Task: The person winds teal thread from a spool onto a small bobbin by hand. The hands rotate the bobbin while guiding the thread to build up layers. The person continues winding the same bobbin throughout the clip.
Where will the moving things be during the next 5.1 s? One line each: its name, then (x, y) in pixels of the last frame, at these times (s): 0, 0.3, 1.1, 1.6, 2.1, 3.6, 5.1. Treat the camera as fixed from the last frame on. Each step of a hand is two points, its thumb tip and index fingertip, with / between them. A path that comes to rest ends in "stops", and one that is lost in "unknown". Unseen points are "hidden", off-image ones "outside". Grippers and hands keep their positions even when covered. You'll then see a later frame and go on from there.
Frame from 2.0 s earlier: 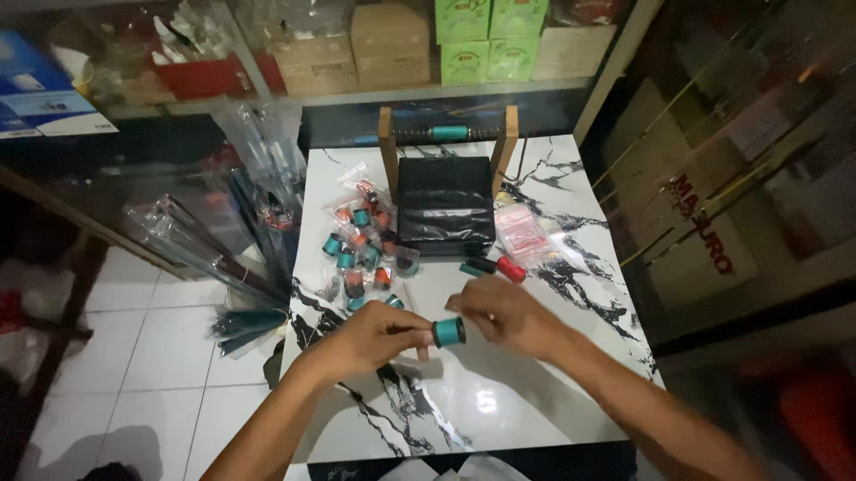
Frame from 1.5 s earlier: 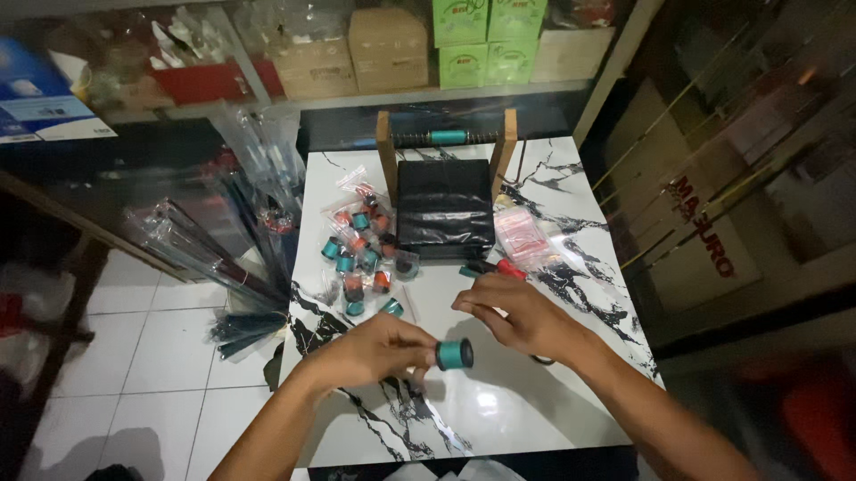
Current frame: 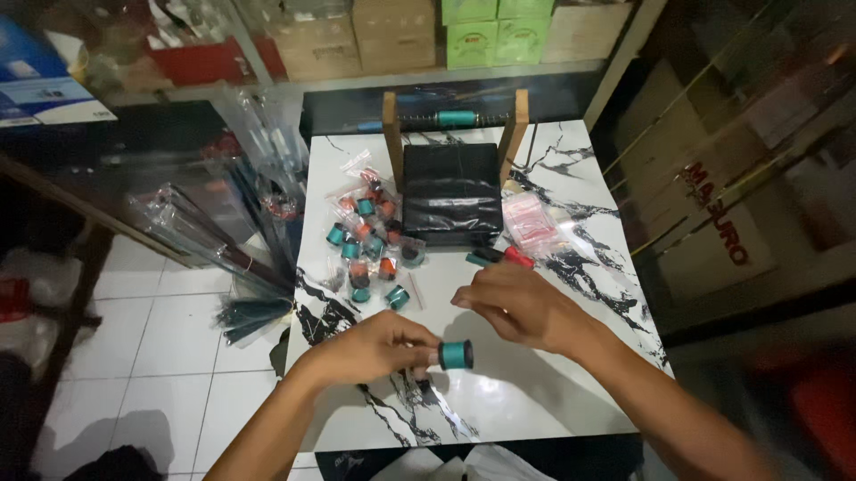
small black bobbin with teal thread: (455, 355) (428, 310) (442, 320) (442, 321) (442, 337) (445, 326) (426, 314)
left hand: (430, 359)/(446, 364) (410, 315)/(422, 313) (420, 326)/(434, 322) (420, 325)/(436, 319) (421, 339)/(435, 339) (419, 332)/(434, 330) (404, 323)/(415, 315)
right hand: (471, 302)/(456, 305) (458, 362)/(452, 367) (455, 326)/(459, 330) (461, 324)/(457, 333) (453, 327)/(447, 337) (443, 292)/(435, 296) (453, 345)/(459, 350)

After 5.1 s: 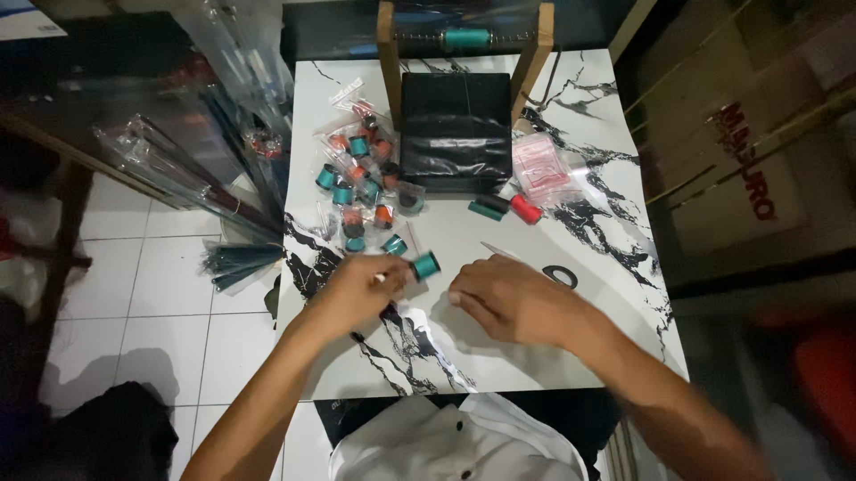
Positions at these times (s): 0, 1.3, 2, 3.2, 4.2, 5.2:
small black bobbin with teal thread: (425, 266) (420, 243) (399, 233) (442, 292) (435, 293) (416, 264)
left hand: (402, 275)/(414, 267) (399, 256)/(411, 249) (379, 249)/(391, 242) (414, 296)/(430, 297) (411, 295)/(425, 295) (395, 267)/(405, 265)
right hand: (455, 301)/(461, 306) (446, 275)/(446, 274) (447, 298)/(439, 271) (438, 254)/(428, 254) (453, 265)/(435, 268) (436, 317)/(428, 323)

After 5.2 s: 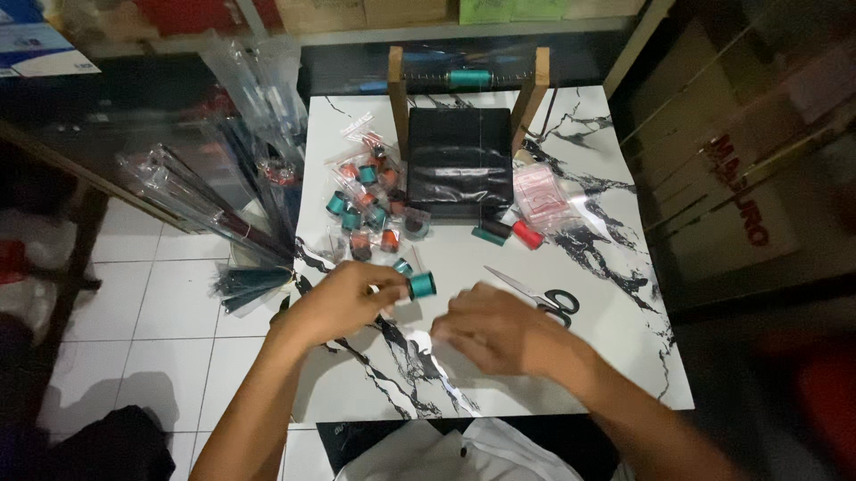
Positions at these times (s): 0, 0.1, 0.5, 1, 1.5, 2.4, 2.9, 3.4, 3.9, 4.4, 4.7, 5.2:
small black bobbin with teal thread: (421, 286) (435, 312) (417, 276) (421, 275) (419, 274) (433, 285) (437, 291) (440, 293) (441, 304) (447, 316) (431, 302) (434, 301)
left hand: (401, 289)/(411, 287) (410, 309)/(422, 309) (393, 284)/(404, 277) (396, 281)/(410, 280) (401, 277)/(400, 296) (408, 286)/(424, 287) (410, 293)/(425, 295) (414, 295)/(429, 297) (412, 306)/(427, 309) (420, 315)/(436, 321) (408, 296)/(423, 298) (414, 298)/(428, 303)
right hand: (441, 337)/(433, 344) (455, 301)/(444, 311) (436, 337)/(448, 344) (436, 340)/(442, 344) (435, 344)/(440, 348) (437, 317)/(442, 322) (446, 317)/(451, 325) (447, 307)/(447, 315) (443, 300)/(449, 309) (450, 294)/(448, 305) (447, 315)/(456, 329) (447, 314)/(446, 323)

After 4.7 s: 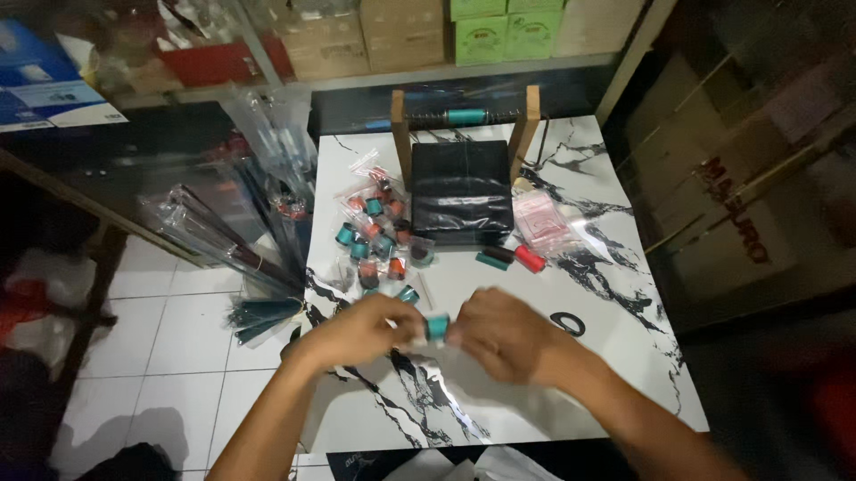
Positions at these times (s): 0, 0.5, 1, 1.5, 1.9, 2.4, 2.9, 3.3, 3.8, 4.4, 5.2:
small black bobbin with teal thread: (437, 327) (441, 327) (440, 310) (434, 305) (454, 322) (457, 355) (455, 353) (440, 335) (438, 321) (453, 353) (430, 291)
left hand: (415, 322)/(430, 324) (422, 324)/(435, 329) (419, 313)/(434, 311) (411, 307)/(428, 307) (430, 323)/(447, 327) (431, 353)/(439, 367) (429, 350)/(444, 355) (416, 331)/(431, 332) (417, 319)/(431, 315) (430, 352)/(441, 356) (409, 299)/(420, 295)
right hand: (453, 339)/(463, 353) (453, 339)/(452, 348) (446, 349)/(446, 356) (437, 369)/(448, 374) (461, 307)/(457, 314) (457, 304)/(454, 310) (459, 301)/(458, 307) (460, 334)/(456, 340) (458, 339)/(457, 346) (461, 317)/(457, 324) (452, 355)/(461, 362)

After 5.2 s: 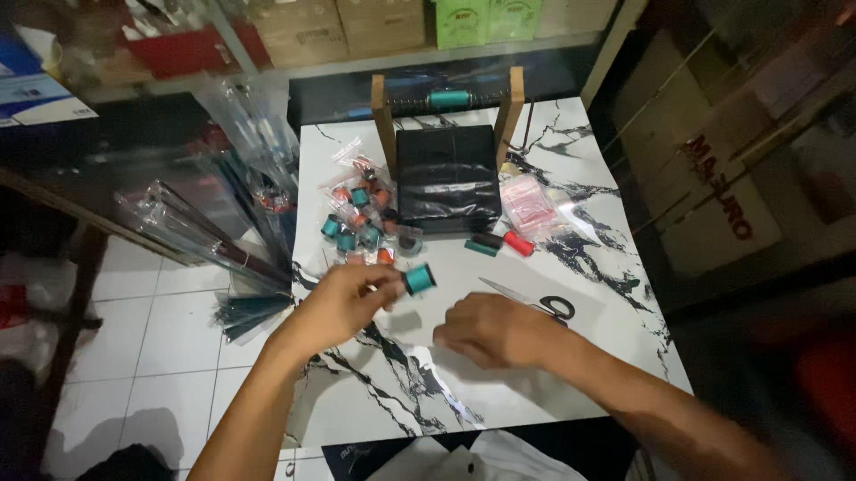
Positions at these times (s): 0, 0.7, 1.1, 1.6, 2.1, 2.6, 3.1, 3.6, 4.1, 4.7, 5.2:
small black bobbin with teal thread: (419, 279) (433, 329) (423, 293) (418, 282) (433, 288) (436, 292) (441, 303) (441, 304) (437, 298) stops
left hand: (397, 288)/(409, 283) (409, 325)/(422, 328) (399, 296)/(414, 297) (393, 288)/(405, 285) (411, 291)/(424, 294) (414, 295)/(431, 291) (414, 303)/(434, 303) (414, 305)/(433, 306) (408, 301)/(425, 300) stops
right hand: (443, 342)/(452, 349) (449, 327)/(446, 336) (444, 347)/(447, 351) (445, 345)/(448, 349) (457, 339)/(460, 343) (458, 351)/(453, 358) (458, 343)/(455, 347) (455, 346)/(452, 348) (459, 331)/(447, 331) (453, 344)/(452, 349) (451, 346)/(444, 354)

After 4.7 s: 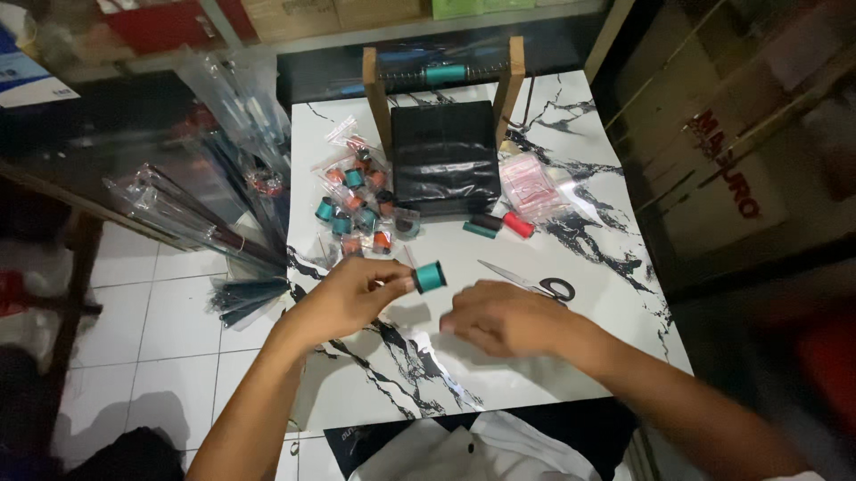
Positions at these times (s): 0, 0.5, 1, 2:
small black bobbin with teal thread: (429, 277) (432, 281) (429, 292) (445, 304)
left hand: (402, 285)/(419, 282) (408, 289)/(422, 284) (407, 304)/(418, 294) (431, 315)/(447, 309)
right hand: (451, 331)/(450, 336) (449, 333)/(442, 340) (446, 331)/(435, 336) (458, 291)/(447, 293)

